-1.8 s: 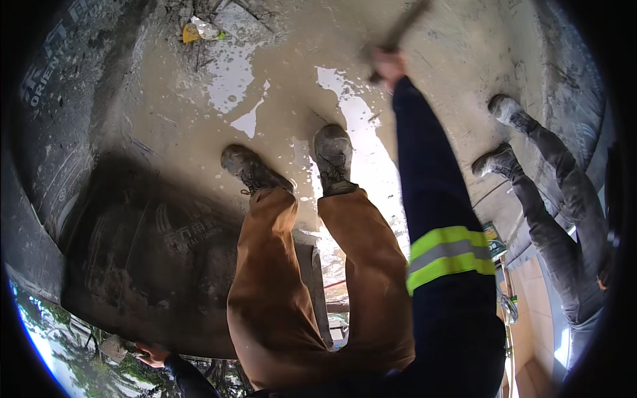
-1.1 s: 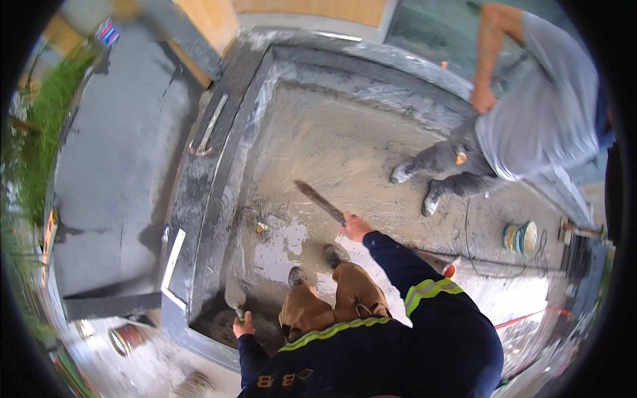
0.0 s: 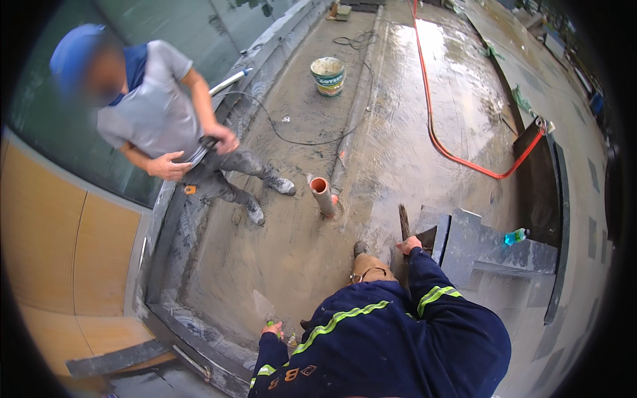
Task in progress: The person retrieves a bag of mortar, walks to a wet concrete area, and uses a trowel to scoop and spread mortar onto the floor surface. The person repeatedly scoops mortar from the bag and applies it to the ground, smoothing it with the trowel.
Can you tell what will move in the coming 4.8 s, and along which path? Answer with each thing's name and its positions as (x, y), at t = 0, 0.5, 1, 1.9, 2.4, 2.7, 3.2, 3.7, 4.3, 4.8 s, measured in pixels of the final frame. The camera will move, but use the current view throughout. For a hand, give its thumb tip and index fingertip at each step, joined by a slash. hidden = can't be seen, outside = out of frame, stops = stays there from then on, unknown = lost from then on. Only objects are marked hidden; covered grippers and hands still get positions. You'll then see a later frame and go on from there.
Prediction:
pointed trowel with green handle: (265, 309) (279, 249) (279, 208) (334, 154) (375, 123) (406, 121) (440, 107) (444, 106) (441, 98) (454, 77)
dark wooden stick: (405, 227) (433, 183) (457, 190) (462, 180) (495, 177) (481, 195) (513, 170) (530, 181) (567, 171) (564, 175)
left hand: (281, 322)/(278, 326) (291, 270)/(285, 272) (285, 227)/(280, 228) (326, 170)/(322, 163) (372, 139)/(368, 136) (401, 132)/(392, 128) (433, 114)/(429, 111) (442, 115)/(438, 113) (443, 110)/(442, 108) (455, 90)/(453, 86)
right hand: (396, 244)/(407, 244) (424, 214)/(437, 213) (444, 222)/(456, 227) (439, 208)/(446, 219) (475, 200)/(475, 212) (457, 221)/(454, 230) (490, 200)/(485, 211) (504, 208)/(503, 216) (551, 195)/(555, 199) (547, 194)/(550, 200)

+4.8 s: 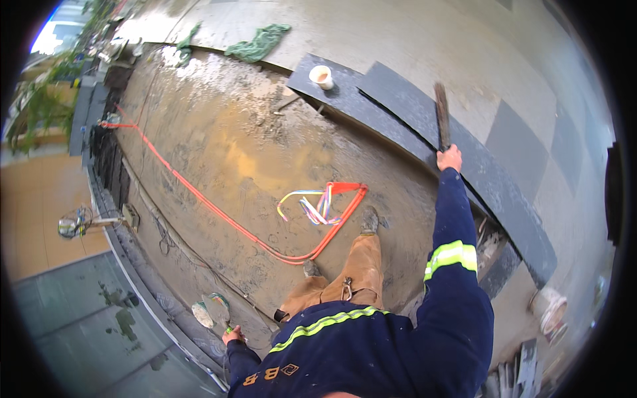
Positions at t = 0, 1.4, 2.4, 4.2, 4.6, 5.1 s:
pointed trowel with green handle: (219, 313) (197, 227) (141, 205) (143, 87) (143, 89) (103, 78)
left hand: (239, 327)/(235, 330) (204, 235)/(205, 240) (149, 199)/(149, 204) (114, 148)/(115, 149) (103, 140)/(102, 141) (115, 147)/(116, 147)
right hand: (438, 151)/(450, 147) (323, 186)/(326, 191) (132, 145)/(138, 146) (143, 92)/(144, 90) (141, 96)/(144, 95) (105, 79)/(107, 77)

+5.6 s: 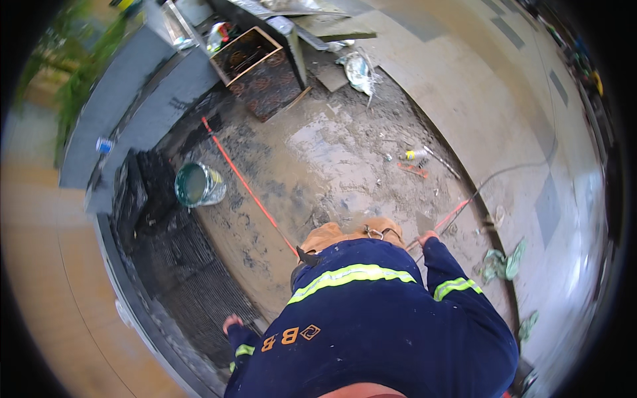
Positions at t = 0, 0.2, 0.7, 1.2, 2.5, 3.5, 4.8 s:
pointed trowel with green handle: (423, 225) (419, 230) (419, 178) (432, 102) hidden outside outside
left hand: (233, 322)/(233, 326) (182, 208)/(184, 212) (262, 108)/(260, 112) (285, 128)/(284, 131) (355, 14)/(351, 19) outside outside/(272, 1)
right hand: (409, 234)/(416, 236) (403, 236)/(404, 247) (410, 181)/(408, 189) (427, 107)/(427, 114) (444, 27)/(446, 28) outside outside

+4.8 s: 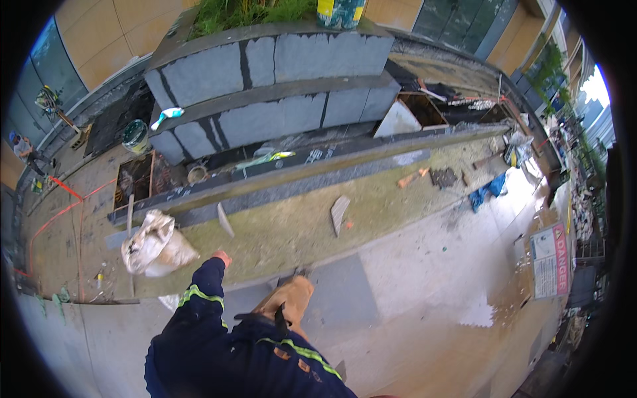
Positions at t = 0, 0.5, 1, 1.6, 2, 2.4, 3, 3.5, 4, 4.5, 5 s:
pointed trowel with green handle: (340, 371) (420, 211) (358, 134) (355, 146) (355, 144) (362, 143) (363, 139) (356, 140) (346, 129) (278, 187) (236, 323)
white mortar bag with red, yellow and green print: (280, 156) (280, 156) (280, 156) (280, 156) (280, 156) (295, 164) (298, 162) (293, 137) (275, 120) (272, 270) (284, 373)
left hand: (231, 262)/(225, 263) (291, 168)/(286, 167) (295, 164)/(290, 164) (293, 167)/(290, 166) (287, 171)/(282, 174) (288, 173)/(282, 178) (293, 162)/(290, 162) (262, 126)/(260, 125) (238, 135)/(227, 131) (249, 371)/(239, 369) outside
right hand: (343, 359)/(342, 358) (413, 230)/(422, 235) (367, 141)/(372, 137) (362, 147)/(363, 143) (362, 146)/(363, 142) (365, 145)/(366, 142) (364, 142)/(368, 140) (364, 143)/(366, 139) (342, 143)/(343, 144) (289, 214)/(277, 221) (255, 348)/(251, 347)

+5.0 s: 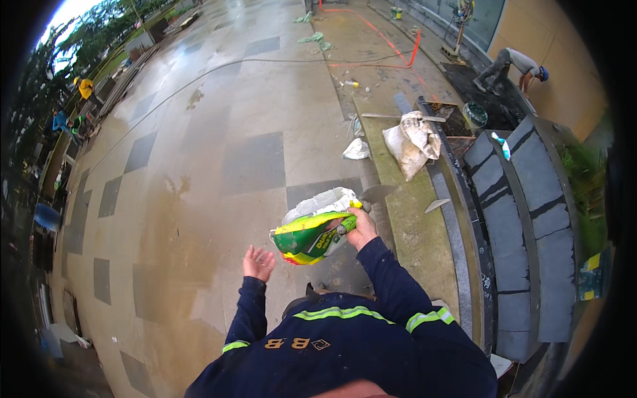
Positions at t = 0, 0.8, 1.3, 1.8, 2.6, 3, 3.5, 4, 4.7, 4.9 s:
pointed trowel with green handle: (374, 196) (336, 132) (316, 81) (317, 100) (335, 58) (335, 60) (344, 72) (343, 40) (348, 38) (348, 28)
white mortar bag with red, yellow and green print: (314, 229) (294, 135) (283, 85) (256, 85) (250, 96) (252, 75) (260, 47) (270, 36) (282, 28) (284, 19)
left hand: (250, 245)/(261, 247) (275, 151)/(278, 153) (272, 91)/(261, 87) (239, 97)/(237, 91) (237, 104)/(230, 105) (240, 83)/(234, 84) (248, 52)/(243, 51) (259, 39)/(254, 38) (273, 31)/(270, 31) (276, 23)/(273, 23)
right hand: (348, 208)/(347, 205) (324, 158)/(323, 153) (306, 99)/(311, 99) (317, 112)/(324, 111) (334, 65)/(340, 68) (332, 64)/(338, 67) (342, 75)/(343, 75) (340, 42)/(344, 45) (344, 39)/(348, 41) (344, 28)/(348, 31)

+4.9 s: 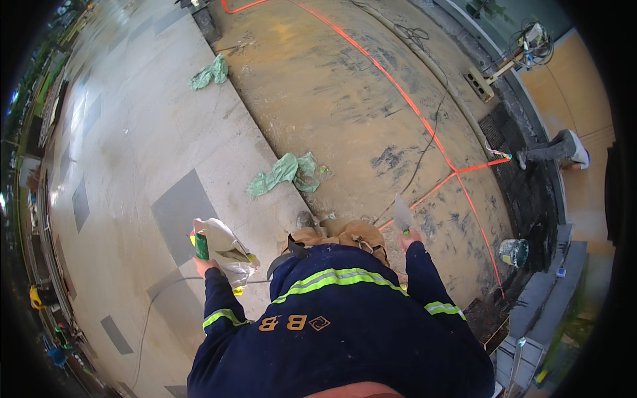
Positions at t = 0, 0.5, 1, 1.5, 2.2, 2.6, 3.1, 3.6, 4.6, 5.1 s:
pointed trowel with green handle: (402, 216) (400, 196) (424, 133) (422, 105) (404, 54) (387, 12) (370, 5) (368, 5) outside outside
white mortar bag with red, yellow and green print: (225, 253) (235, 170) (271, 146) (285, 92) (295, 37) (304, 30) (292, 12) outside outside outside
left hand: (209, 261)/(199, 257) (216, 179)/(205, 175) (254, 150)/(244, 148) (271, 90)/(261, 89) (281, 37)/(273, 35) (294, 28)/(288, 28) (283, 10)/(275, 11) outside outside outside
right hand: (400, 236)/(405, 233) (391, 218)/(393, 215) (419, 142)/(422, 144) (413, 110)/(416, 113) (404, 58)/(406, 60) (386, 18)/(387, 18) (370, 9)/(372, 11) (367, 6)/(369, 9) outside outside

